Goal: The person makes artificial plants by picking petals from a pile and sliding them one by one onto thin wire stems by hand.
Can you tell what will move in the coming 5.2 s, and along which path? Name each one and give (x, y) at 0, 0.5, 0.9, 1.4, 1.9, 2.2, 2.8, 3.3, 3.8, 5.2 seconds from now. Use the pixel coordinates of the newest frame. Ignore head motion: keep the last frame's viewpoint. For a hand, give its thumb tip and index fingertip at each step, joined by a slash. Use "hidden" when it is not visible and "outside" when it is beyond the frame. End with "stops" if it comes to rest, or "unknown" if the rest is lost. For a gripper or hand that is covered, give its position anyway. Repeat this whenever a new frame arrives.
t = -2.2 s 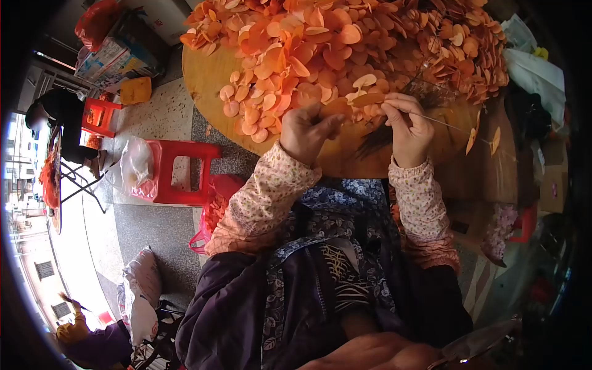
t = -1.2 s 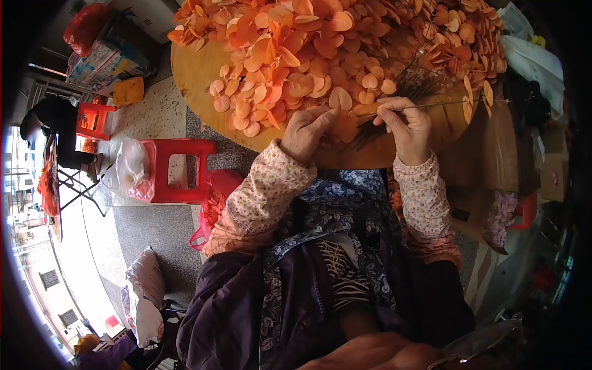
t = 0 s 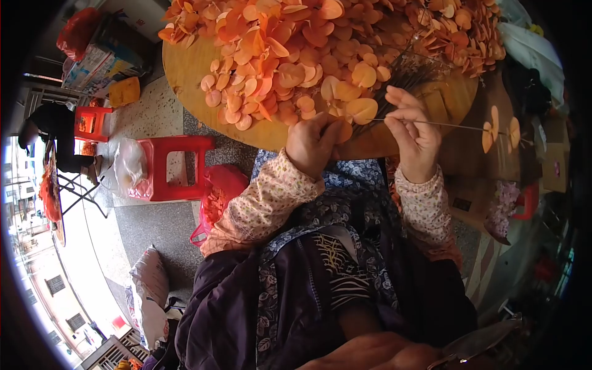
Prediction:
wire stem with orange petals: (450, 125) (434, 119) (434, 121) (435, 127) (428, 156) (426, 121) (414, 124) (404, 119) stops
orange two-lobed petal: (353, 118) (359, 122) (358, 125) (358, 126) (361, 130) (382, 125) (370, 133) (411, 98) (416, 98) (427, 97)
left hand: (341, 126)/(341, 131) (352, 133)/(353, 145) (352, 133)/(354, 146) (352, 133)/(355, 145) (359, 139)/(362, 143) (348, 126)/(349, 125) (359, 141)/(361, 136) (356, 149)/(357, 151) (355, 148)/(356, 148) (361, 154)/(359, 156)
right hand: (385, 119)/(386, 115) (376, 121)/(376, 122) (376, 122)/(376, 123) (375, 124)/(374, 124) (365, 129)/(370, 128) (382, 124)/(382, 123) (374, 134)/(373, 130) (409, 111)/(406, 115) (418, 109)/(416, 109) (422, 105)/(418, 101)

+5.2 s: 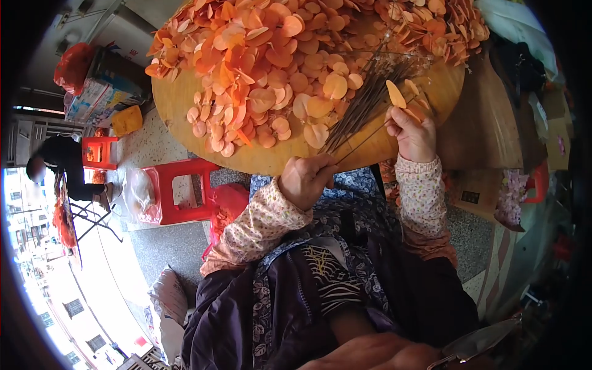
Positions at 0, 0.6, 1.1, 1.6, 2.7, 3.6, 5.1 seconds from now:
wire stem with orange petals: (381, 127) (439, 121) (419, 108) (409, 123) (414, 146) (379, 122) (405, 157)
orange two-lobed petal: (400, 99) (454, 119) (452, 99) (454, 111) (454, 148) (405, 98) (420, 143)
orange two-lobed petal: (316, 109) (304, 105) (341, 118) (337, 135) (344, 139) (338, 146) (411, 148)
left hand: (335, 169)/(335, 171) (320, 120)/(319, 109) (322, 152)/(329, 138) (334, 147)/(339, 155) (337, 160)/(342, 156) (337, 163)/(341, 160) (348, 179)/(349, 179)
right hand: (395, 109)/(392, 104) (391, 127)/(389, 128) (363, 114)/(361, 114) (352, 131)/(351, 130) (348, 141)/(350, 138) (341, 157)/(345, 148) (430, 148)/(423, 135)

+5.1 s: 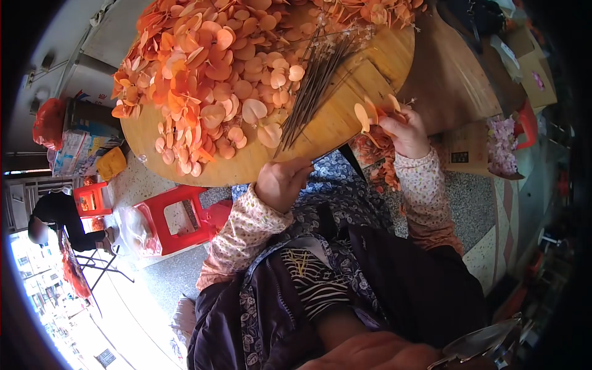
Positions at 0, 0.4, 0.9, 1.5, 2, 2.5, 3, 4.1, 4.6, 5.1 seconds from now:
wire stem with orange petals: (361, 132) (363, 134) (360, 137) (365, 140) (418, 129) hidden hidden hidden hidden hidden
orange two-lobed petal: (374, 114) (379, 122) (376, 116) (383, 117) (426, 119) hidden hidden hidden hidden hidden
orange two-lobed petal: (364, 122) (362, 125) (363, 125) (369, 124) (415, 123) hidden hidden hidden hidden hidden
thin wire stem with pale tip: hidden hidden hidden hidden hidden hidden (328, 54) (371, 85) (361, 88) (365, 120)
small orange two-lobed petal: hidden hidden hidden hidden hidden (282, 85) (289, 87) (300, 113) (294, 123) (294, 131)
left hand: (307, 170)/(310, 170) (306, 170)/(307, 173) (305, 172)/(307, 174) (319, 173)/(318, 173) (312, 137)/(309, 132) (287, 95)/(279, 94) (285, 102)/(278, 97) (295, 124)/(295, 126) (289, 133)/(295, 140) (298, 145)/(303, 147)
right hand: (385, 116)/(377, 106) (379, 118)/(384, 109) (386, 117)/(391, 104) (377, 138)/(380, 104) (419, 130)/(427, 104) (409, 114)/(409, 104) (298, 84)/(296, 86) (312, 108)/(311, 106) (304, 115)/(302, 115) (298, 130)/(299, 128)

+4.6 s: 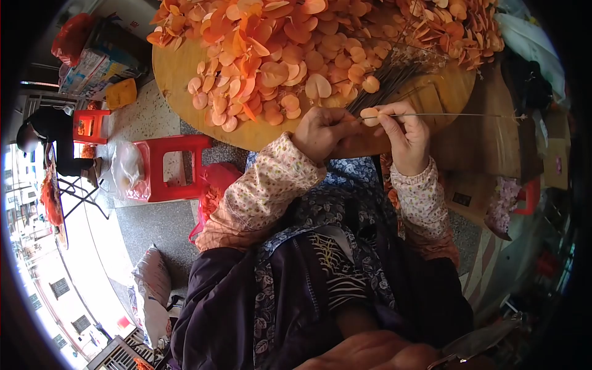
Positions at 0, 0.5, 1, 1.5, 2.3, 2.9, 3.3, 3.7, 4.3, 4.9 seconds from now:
thin wire stem with pale tip: (444, 115) (435, 144) (411, 117) (388, 129) (449, 127) (443, 113) (451, 130) (430, 111) (423, 109) (428, 119)
small orange two-lobed petal: (367, 117) (363, 124) (358, 137) (428, 102) (480, 128) (480, 105) (504, 143) (488, 105) (486, 96) (491, 117)
deep orange two-lobed petal: hidden hidden hidden hidden hidden (279, 43) (324, 71) (351, 116) (347, 120) (350, 125)
left hand: (358, 125)/(358, 133) (362, 139)/(363, 142) (351, 146)/(353, 144) (320, 162)/(320, 161) (282, 126)/(281, 118) (297, 66)/(293, 49) (320, 77)/(315, 65) (340, 125)/(339, 124) (342, 134)/(342, 140) (345, 136)/(346, 142)
right hand: (383, 114)/(379, 113) (368, 126)/(371, 124) (362, 139)/(360, 130) (423, 108)/(421, 106) (394, 121)/(392, 122) (382, 121)/(380, 124) (384, 113)/(382, 110) (367, 113)/(362, 111) (368, 116)/(361, 118) (367, 120)/(362, 121)

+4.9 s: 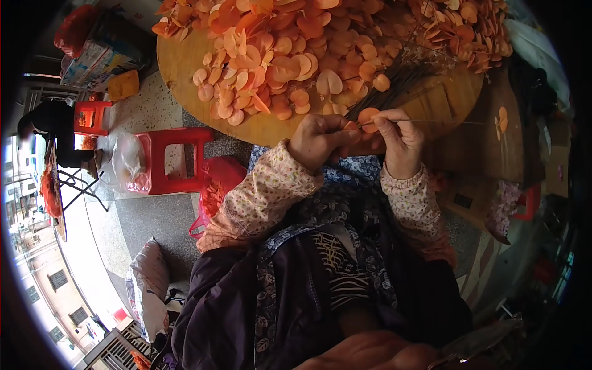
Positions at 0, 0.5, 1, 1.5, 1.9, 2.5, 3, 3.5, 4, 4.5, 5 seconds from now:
thin wire stem with pale tip: (439, 121) (439, 141) (441, 129) (445, 139) (434, 129) (408, 120) (400, 123) (468, 128) (450, 137) (437, 114) (437, 115)
small orange two-lobed petal: (501, 123) (502, 156) (500, 136) (504, 152) (486, 128) (452, 99) (430, 98) (506, 129) (508, 176) (495, 119) (494, 116)
deep orange two-lobed petal: (361, 123) (360, 127) (366, 122) (373, 126) (355, 132) (374, 130) (418, 101) (484, 129) (491, 160) (476, 117) (477, 116)
light orange two-lobed petal: hidden hidden hidden hidden hidden hidden (333, 82) (327, 81) (333, 74) (361, 108) (363, 115)
left hand: (356, 134)/(356, 140) (357, 138)/(358, 141) (359, 135)/(363, 137) (357, 141)/(361, 134) (351, 140)/(356, 134) (354, 147)/(356, 144) (341, 152)/(343, 154) (330, 92)/(325, 76) (336, 89)/(337, 64) (348, 120)/(348, 111) (352, 130)/(351, 133)
right hand: (379, 119)/(374, 120) (370, 126)/(369, 123) (377, 124)/(374, 122) (375, 126)/(378, 122) (383, 126)/(383, 126) (375, 130)/(374, 129) (421, 105)/(413, 101) (419, 120)/(413, 123) (390, 113)/(389, 108) (375, 109)/(371, 106) (378, 115)/(374, 113)

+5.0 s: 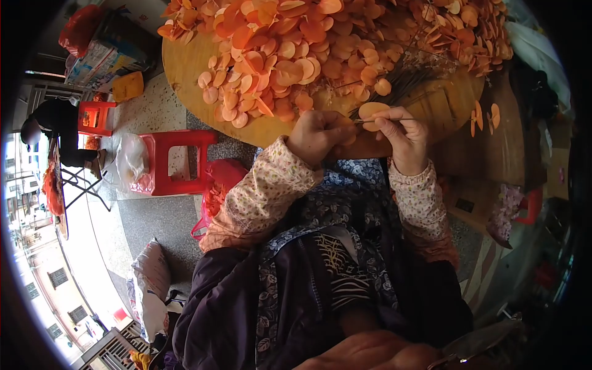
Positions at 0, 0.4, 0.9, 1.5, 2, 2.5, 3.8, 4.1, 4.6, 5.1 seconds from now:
thin wire stem with pale tip: (437, 118) (435, 128) (438, 134) (421, 121) (400, 117) (399, 117) (379, 123) (372, 125) (381, 125) (380, 122)
small orange two-lobed petal: (493, 118) (497, 135) (499, 145) (478, 105) (449, 88) (442, 95) (411, 101) (406, 101) stops
deep orange two-lobed petal: (476, 118) (477, 134) (479, 142) (464, 109) (436, 95) (434, 106) (398, 101) (396, 107) (393, 123) (394, 117)
light orange two-lobed petal: (364, 118) (363, 121) (365, 123) (366, 130) (403, 105) (420, 95) (378, 101) (374, 121) (386, 124) (381, 123)
left hand: (354, 133)/(352, 136) (353, 134)/(354, 139) (355, 139)/(359, 141) (353, 139)/(359, 132) (345, 147)/(346, 147) (339, 152)/(338, 154) (344, 144)/(347, 137) (351, 145)/(358, 134) (383, 132)/(382, 134) (382, 125)/(380, 132)
right hand: (379, 118)/(375, 117) (378, 120)/(374, 118) (375, 125)/(374, 123) (372, 130)/(370, 123) (396, 113)/(394, 115) (417, 105)/(417, 102) (398, 114)/(396, 107) (399, 115)/(389, 111) (397, 112)/(390, 112) (403, 109)/(394, 106)

